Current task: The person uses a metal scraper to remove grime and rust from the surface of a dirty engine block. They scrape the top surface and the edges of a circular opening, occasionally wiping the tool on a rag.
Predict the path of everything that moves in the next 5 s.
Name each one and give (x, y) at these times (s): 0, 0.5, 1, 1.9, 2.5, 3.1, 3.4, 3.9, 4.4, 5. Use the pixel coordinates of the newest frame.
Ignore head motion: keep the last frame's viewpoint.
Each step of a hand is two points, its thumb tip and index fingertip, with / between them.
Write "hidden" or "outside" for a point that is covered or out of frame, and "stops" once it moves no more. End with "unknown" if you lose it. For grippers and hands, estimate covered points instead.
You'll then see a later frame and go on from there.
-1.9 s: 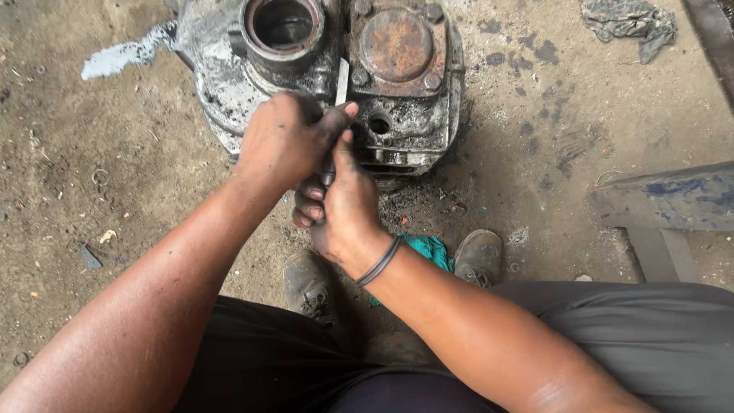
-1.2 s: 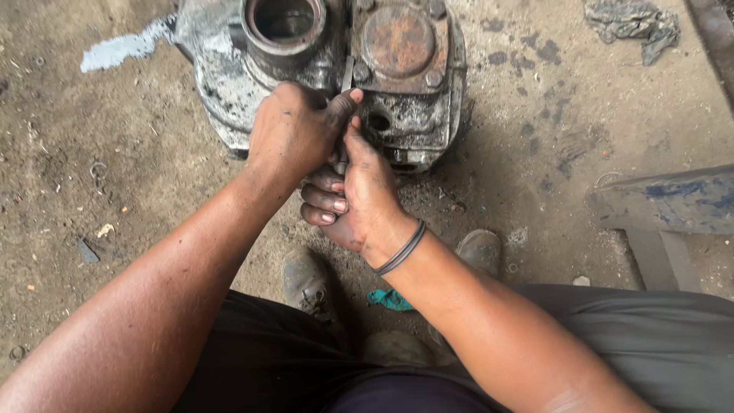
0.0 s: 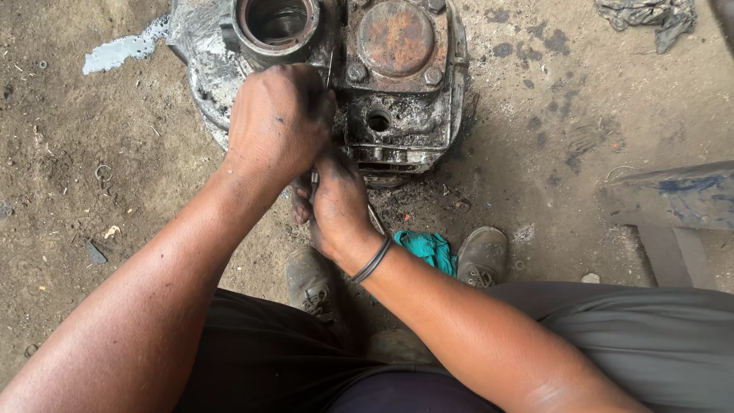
metal scraper knife with dark handle: (322, 124) (327, 118) (335, 123) (321, 132) (321, 120) (331, 151) (323, 127) (335, 119) (339, 112) (332, 119)
left hand: (329, 95)/(316, 102) (324, 77)/(317, 89) (323, 74)/(319, 80) (328, 117)/(310, 131) (330, 89)/(312, 104) (340, 127)/(328, 143) (334, 93)/(318, 107) (332, 82)/(324, 96) (335, 83)/(323, 100) (352, 87)/(331, 108)
right hand: (318, 143)/(309, 169) (324, 133)/(325, 167) (330, 131)/(338, 161) (313, 162)/(299, 173) (319, 141)/(317, 173) (330, 167)/(316, 188) (324, 142)/(314, 169) (337, 136)/(347, 168) (336, 134)/(351, 161) (338, 139)/(323, 163)

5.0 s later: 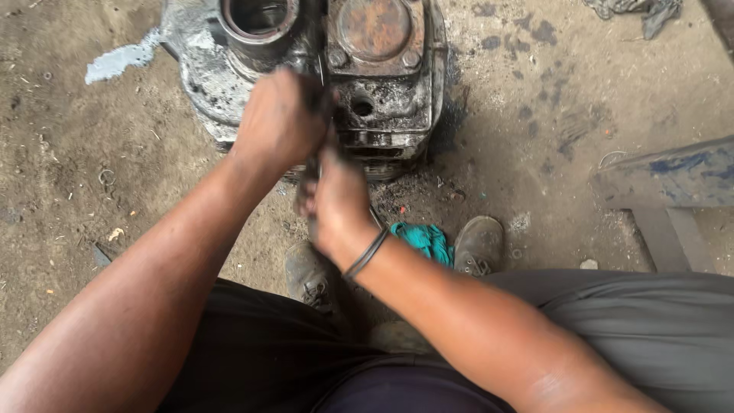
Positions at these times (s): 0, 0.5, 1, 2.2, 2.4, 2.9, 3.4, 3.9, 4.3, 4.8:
metal scraper knife with dark handle: (321, 120) (318, 130) (327, 122) (328, 139) (325, 134) (324, 113) (337, 78) (356, 78) (339, 68) (357, 61)
left hand: (339, 90)/(320, 111) (326, 105)/(314, 115) (328, 89)/(315, 111) (341, 118)/(326, 137) (333, 96)/(320, 110) (338, 80)/(320, 82) (324, 47)/(327, 85) (319, 71)/(322, 51) (327, 104)/(333, 47) (325, 120)/(338, 43)
right hand: (328, 140)/(314, 163) (321, 152)/(315, 176) (326, 135)/(332, 167) (322, 154)/(309, 169) (309, 163)/(308, 153) (288, 180)/(311, 122) (339, 83)/(341, 60) (360, 56)/(358, 51) (348, 67)/(345, 55) (363, 64)/(361, 46)

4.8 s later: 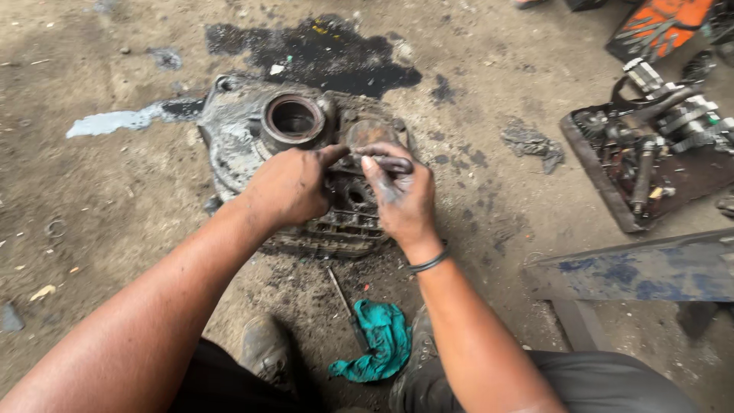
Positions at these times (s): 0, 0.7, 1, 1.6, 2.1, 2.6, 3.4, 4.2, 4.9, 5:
metal scraper knife with dark handle: (360, 161) (386, 155) (391, 160) (419, 153) (420, 160) (415, 161) (403, 167) (397, 174) (408, 170) (406, 170)
left hand: (323, 196)/(342, 147) (332, 189)/(334, 141) (301, 134)/(307, 115) (309, 140)/(307, 128) (311, 140)/(311, 132) (311, 138)/(310, 132) (311, 141)/(309, 134) (310, 142)/(312, 134) (324, 175)/(333, 142) (339, 195)/(356, 148)
right hand: (365, 163)/(364, 152) (392, 150)/(394, 143) (388, 157)/(388, 149) (440, 144)/(444, 141) (441, 153)/(435, 150) (437, 146)/(430, 146) (421, 157)/(423, 151) (421, 164)/(408, 172) (432, 159)/(426, 167) (433, 161)/(421, 169)

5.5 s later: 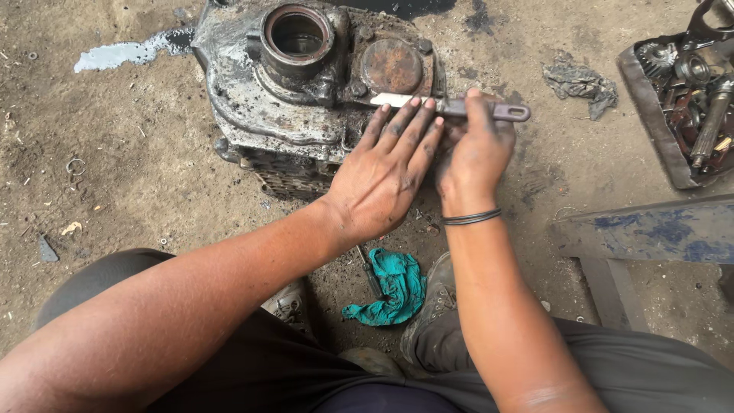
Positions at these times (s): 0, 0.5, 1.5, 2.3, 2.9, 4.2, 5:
metal scraper knife with dark handle: (443, 107) (446, 100) (449, 89) (368, 142) (374, 147) (375, 135) (421, 118)
left hand: (417, 171)/(435, 116) (410, 164)/(433, 102) (420, 157)/(440, 91) (357, 110)/(360, 120) (363, 114)/(363, 130) (363, 122)/(372, 124) (367, 108)/(370, 122)
right hand: (479, 90)/(480, 95) (490, 102)/(477, 102) (499, 99)/(471, 86) (387, 152)/(381, 123) (378, 150)/(372, 168) (359, 150)/(366, 162) (416, 132)/(431, 131)

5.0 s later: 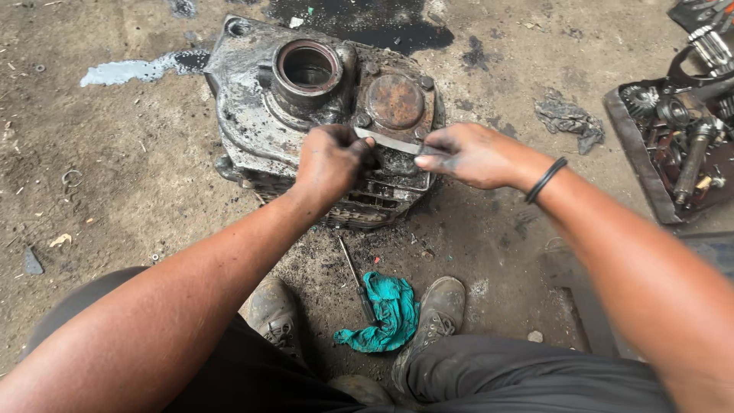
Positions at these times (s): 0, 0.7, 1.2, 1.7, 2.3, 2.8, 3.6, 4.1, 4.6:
metal scraper knife with dark handle: (422, 150) (440, 125) (430, 160) (426, 155) (426, 157) (426, 147) (421, 158) stops
left hand: (371, 139)/(374, 152) (376, 140)/(373, 163) (377, 140)/(372, 160) (383, 141)/(370, 166) (382, 136)/(373, 162) (389, 134)/(375, 160) stops
right hand: (417, 164)/(431, 162) (434, 136)/(460, 150) (426, 174)/(450, 183) (422, 169)/(446, 177) (422, 163)/(443, 176) (421, 152)/(450, 179) (414, 165)/(446, 181) stops

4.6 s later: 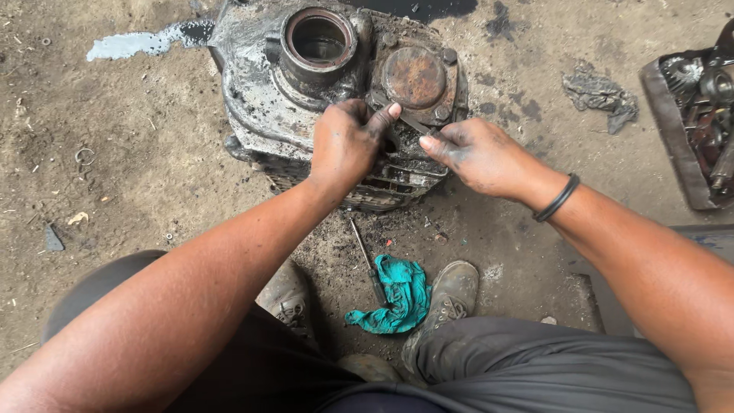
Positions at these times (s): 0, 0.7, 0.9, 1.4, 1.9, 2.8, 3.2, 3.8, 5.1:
metal scraper knife with dark handle: (434, 135) (471, 100) (466, 92) (449, 75) (441, 78) (431, 70) (458, 46) (463, 35) (426, 145)
left hand: (400, 109)/(372, 136) (384, 123)/(376, 132) (338, 77)/(332, 59) (333, 8)/outside (331, 6)/outside (338, 11)/(324, 4) (337, 10)/outside (341, 12)/outside (345, 14)/(326, 0)
right hand: (420, 142)/(454, 166) (469, 111)/(480, 102) (462, 91)/(487, 87) (443, 77)/(466, 63) (436, 78)/(456, 65) (437, 76)/(461, 46) (466, 42)/(478, 38) (484, 55)/(481, 29) (441, 172)/(425, 145)

